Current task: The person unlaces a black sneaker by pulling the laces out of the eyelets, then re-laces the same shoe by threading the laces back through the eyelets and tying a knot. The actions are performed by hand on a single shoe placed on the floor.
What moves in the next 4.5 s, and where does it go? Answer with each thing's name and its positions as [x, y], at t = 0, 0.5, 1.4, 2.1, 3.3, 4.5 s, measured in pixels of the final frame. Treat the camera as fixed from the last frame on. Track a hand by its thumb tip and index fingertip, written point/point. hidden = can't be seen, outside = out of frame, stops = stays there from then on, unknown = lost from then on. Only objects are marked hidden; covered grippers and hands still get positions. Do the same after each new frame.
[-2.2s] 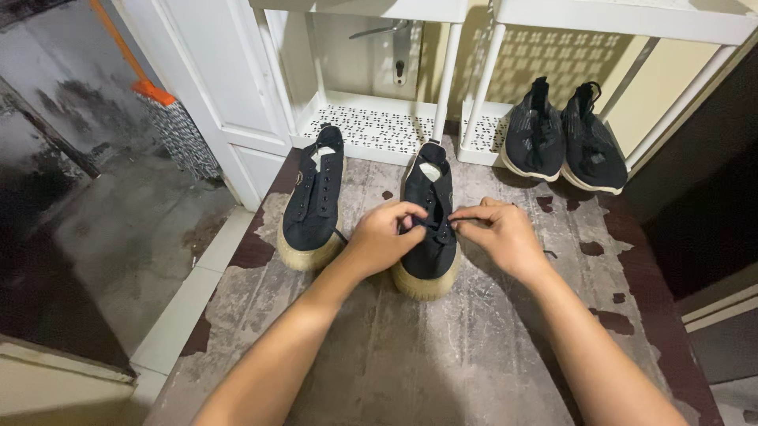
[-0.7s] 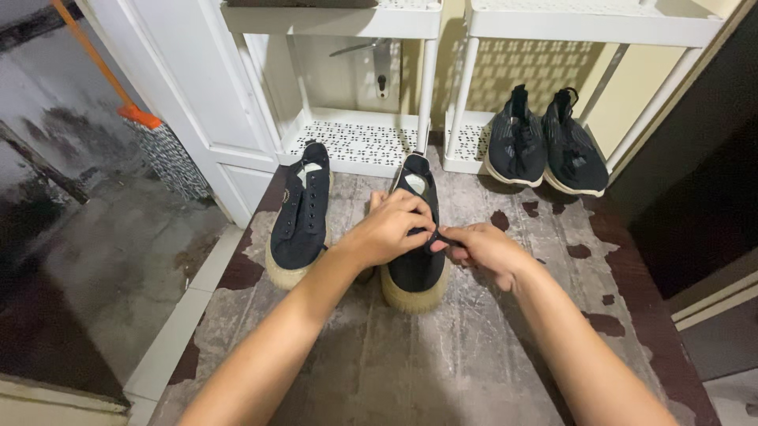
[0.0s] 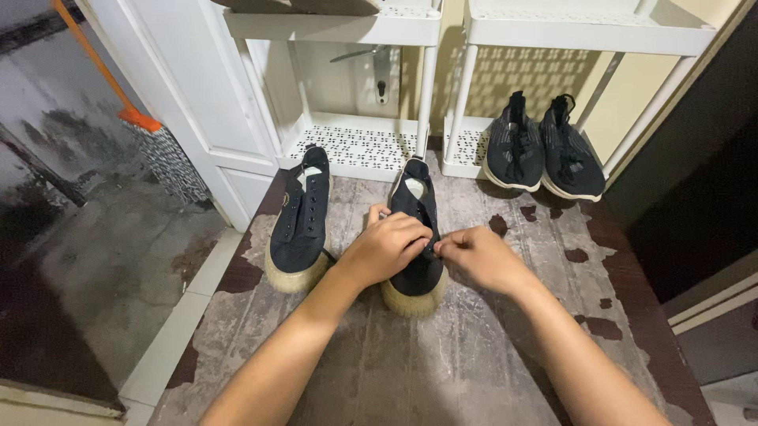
black shoelace: [434, 247] [432, 248] [438, 241] [449, 243] [466, 228] [440, 247]
left hand: [424, 243]/[425, 238] [426, 248]/[425, 240] [423, 248]/[425, 239] [423, 251]/[428, 243] [408, 241]/[414, 231] [407, 237]/[402, 241]
right hand: [441, 249]/[438, 256] [440, 251]/[447, 248] [441, 239]/[441, 245] [452, 242]/[450, 242] [482, 221]/[477, 226] [444, 240]/[458, 255]

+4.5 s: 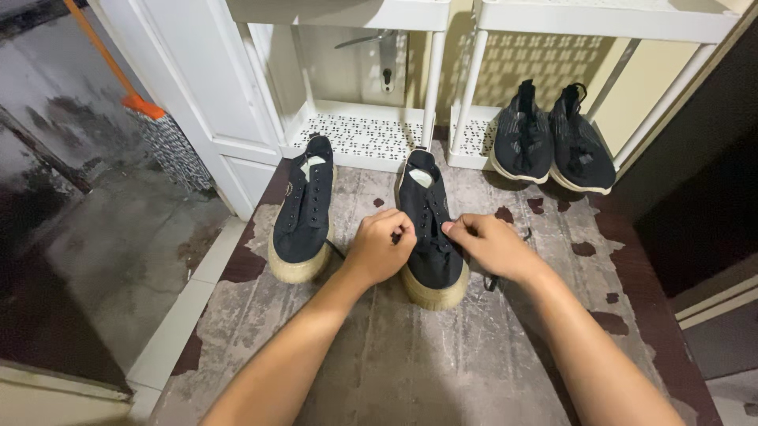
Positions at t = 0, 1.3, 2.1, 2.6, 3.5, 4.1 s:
left hand: [412, 228]/[407, 232] [426, 230]/[429, 228] [439, 233]/[440, 233] [442, 235]/[441, 235] [423, 235]/[422, 226] [408, 238]/[406, 235]
right hand: [450, 231]/[463, 247] [451, 223]/[462, 233] [458, 230]/[454, 236] [457, 238]/[455, 239] [456, 233]/[452, 234] [465, 232]/[463, 237]

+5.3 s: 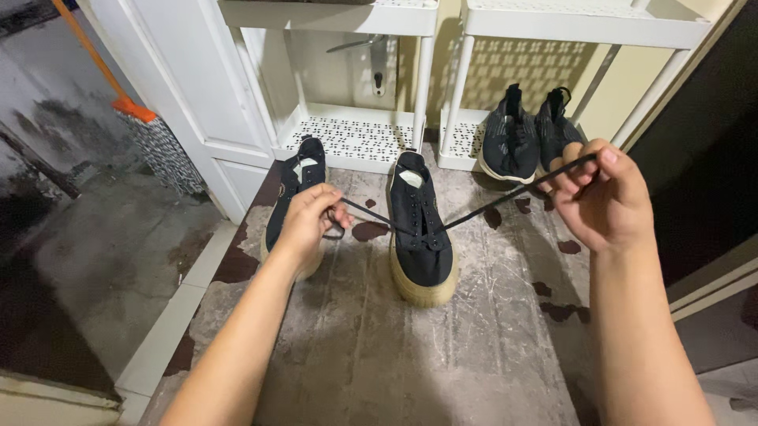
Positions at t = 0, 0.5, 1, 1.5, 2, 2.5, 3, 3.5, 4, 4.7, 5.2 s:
black shoelace: [443, 228] [445, 228] [443, 229] [446, 232] [465, 235] [455, 189] [440, 174] [385, 214] [356, 192] [368, 189] [455, 226]
left hand: [337, 192]/[337, 203] [326, 189]/[325, 199] [223, 160]/[231, 173] [369, 228]/[363, 232] [431, 248]/[439, 200] [417, 226]/[417, 216] [391, 189]/[394, 183] [355, 176]/[362, 183] [294, 142]/[311, 150] [283, 137]/[305, 144] [406, 203]/[408, 216]
right hand: [608, 152]/[595, 180] [623, 127]/[594, 139] [635, 121]/[624, 107] [532, 148]/[524, 156] [506, 159]/[502, 160] [533, 150]/[524, 153] [515, 157]/[508, 159] [433, 227]/[432, 215] [414, 229]/[415, 235] [450, 214]/[443, 228] [534, 172]/[515, 186]

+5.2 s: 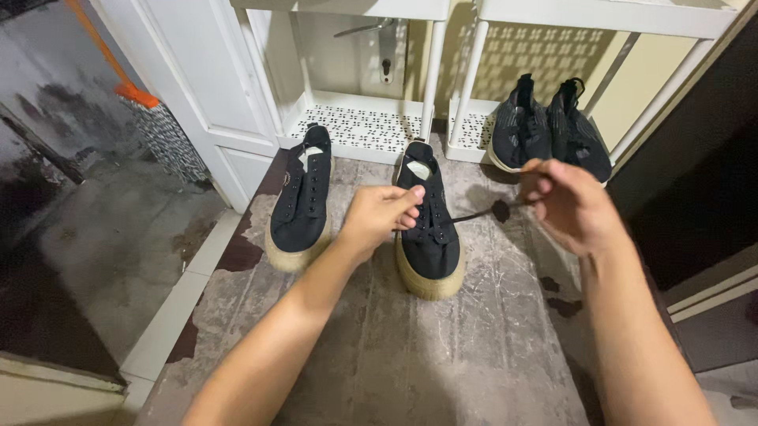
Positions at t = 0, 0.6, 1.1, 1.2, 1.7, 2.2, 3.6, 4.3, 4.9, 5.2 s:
black shoelace: [467, 217] [478, 243] [471, 242] [472, 241] [442, 231] [434, 229] [419, 223] [404, 223] [390, 220] [383, 214]
left hand: [417, 192]/[418, 205] [466, 215]/[473, 214] [433, 214]/[424, 222] [438, 219]/[432, 229] [416, 202]/[408, 202] [429, 227]/[410, 219] [412, 224]/[415, 220] [397, 213]/[397, 213] [370, 196]/[375, 198] [350, 187]/[355, 189]
right hand: [552, 162]/[531, 176] [491, 209]/[482, 215] [479, 221]/[485, 225] [466, 213]/[464, 205] [447, 219]/[443, 224] [442, 224]/[443, 226] [428, 226]/[430, 225] [430, 226]/[428, 230] [428, 224]/[428, 227] [425, 222]/[429, 230]

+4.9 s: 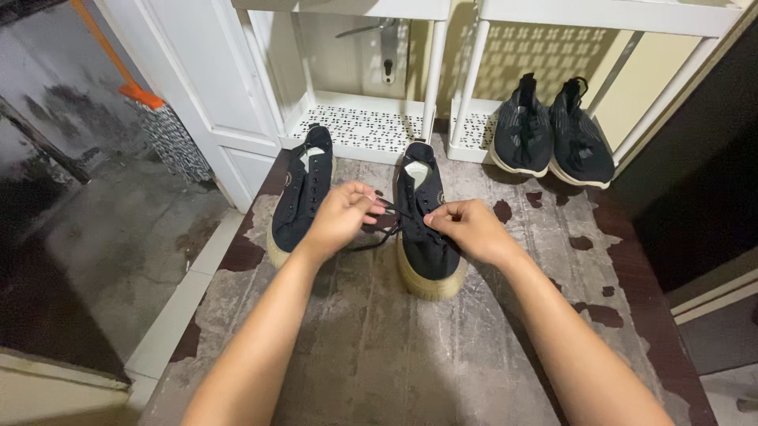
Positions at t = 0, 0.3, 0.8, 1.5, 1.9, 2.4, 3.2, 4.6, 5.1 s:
black shoelace: [392, 218] [385, 212] [376, 210] [379, 220] [408, 221] [409, 221] [410, 225] [390, 222] [408, 223]
left hand: [372, 194]/[377, 195] [351, 185]/[357, 187] [316, 176]/[322, 181] [310, 171]/[318, 172] [407, 214]/[408, 199] [398, 212]/[398, 212] [409, 215]/[406, 226] [382, 219]/[378, 222] [415, 215]/[409, 213]
right hand: [430, 222]/[430, 225] [427, 219]/[431, 227] [432, 211]/[437, 225] [431, 212]/[435, 222] [435, 211]/[433, 216] [442, 218]/[438, 221] [438, 217]/[434, 221] [437, 206]/[428, 202] [458, 203]/[442, 198]

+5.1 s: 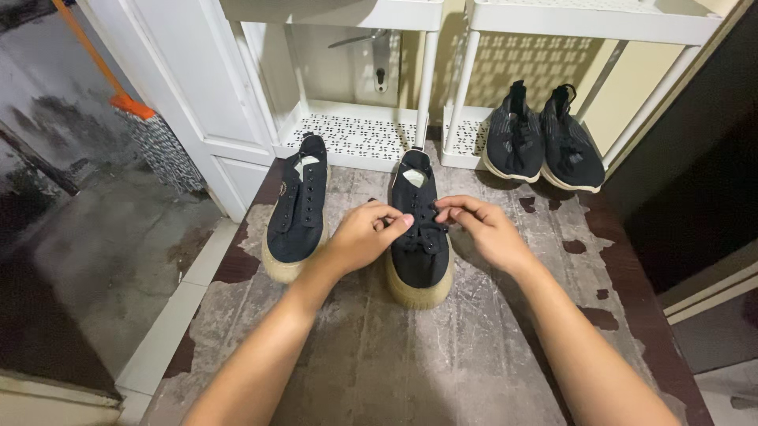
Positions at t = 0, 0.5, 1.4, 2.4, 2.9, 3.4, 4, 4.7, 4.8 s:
black shoelace: [403, 232] [390, 231] [368, 224] [396, 236] [392, 230] [395, 231] [394, 227] [387, 226] [385, 230]
left hand: [409, 224]/[404, 222] [389, 215]/[388, 218] [340, 200]/[340, 200] [404, 223]/[401, 229] [399, 228]/[399, 221] [404, 226]/[403, 220] [402, 224]/[401, 221] [403, 225]/[396, 212] [401, 233]/[395, 214]
right hand: [452, 211]/[436, 206] [433, 263]/[435, 208] [432, 264]/[434, 208] [425, 230]/[417, 221] [416, 227]/[415, 225] [436, 218]/[431, 213] [435, 225]/[415, 213] [448, 213]/[440, 199] [452, 213]/[444, 200]

